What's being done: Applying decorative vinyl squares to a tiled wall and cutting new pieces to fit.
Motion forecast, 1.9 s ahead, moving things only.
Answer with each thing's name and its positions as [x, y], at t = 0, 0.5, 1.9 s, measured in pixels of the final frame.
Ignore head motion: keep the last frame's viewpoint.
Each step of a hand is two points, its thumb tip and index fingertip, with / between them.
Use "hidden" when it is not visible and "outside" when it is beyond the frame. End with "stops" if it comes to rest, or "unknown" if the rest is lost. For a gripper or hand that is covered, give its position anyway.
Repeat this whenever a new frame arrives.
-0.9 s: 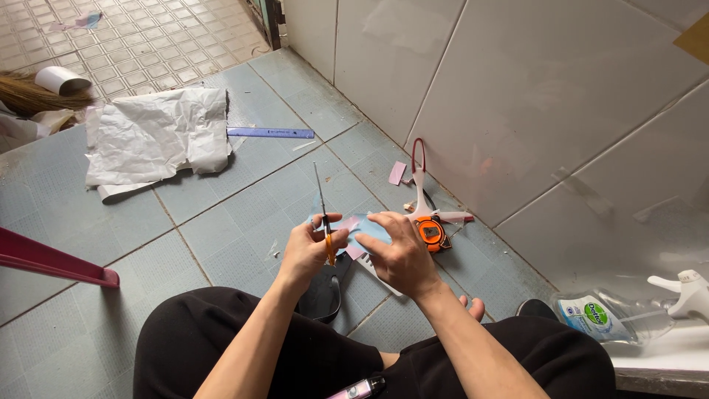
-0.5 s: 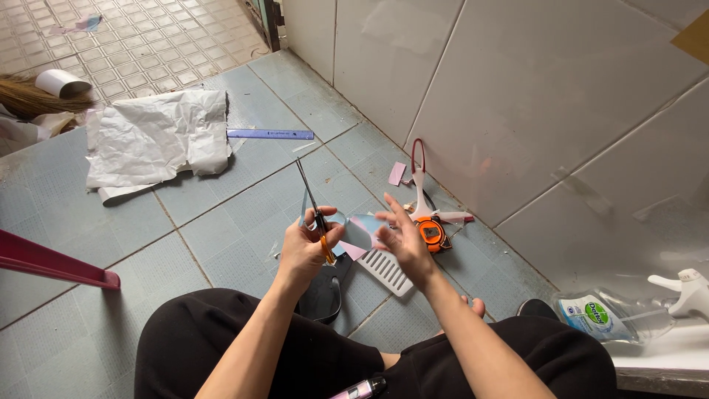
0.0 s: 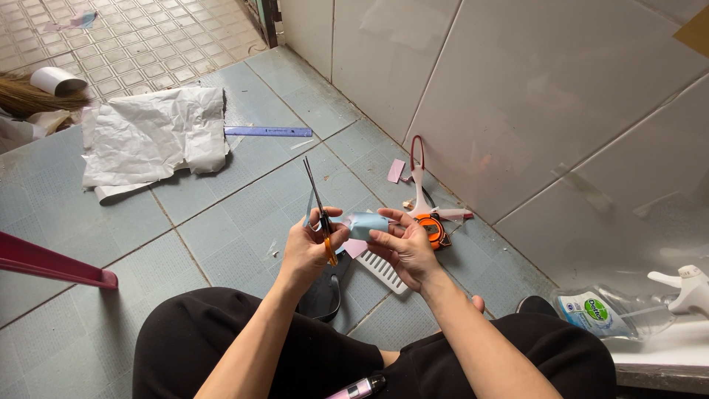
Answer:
orange-handled scissors: [322, 217] [320, 217] [363, 240]
light blue vinyl piece: [368, 226] [375, 219] [406, 204]
left hand: [346, 231]/[340, 214] [343, 229]/[337, 213] [363, 267]/[357, 261]
right hand: [375, 234]/[378, 212] [378, 234]/[372, 222] [395, 222]/[395, 209]

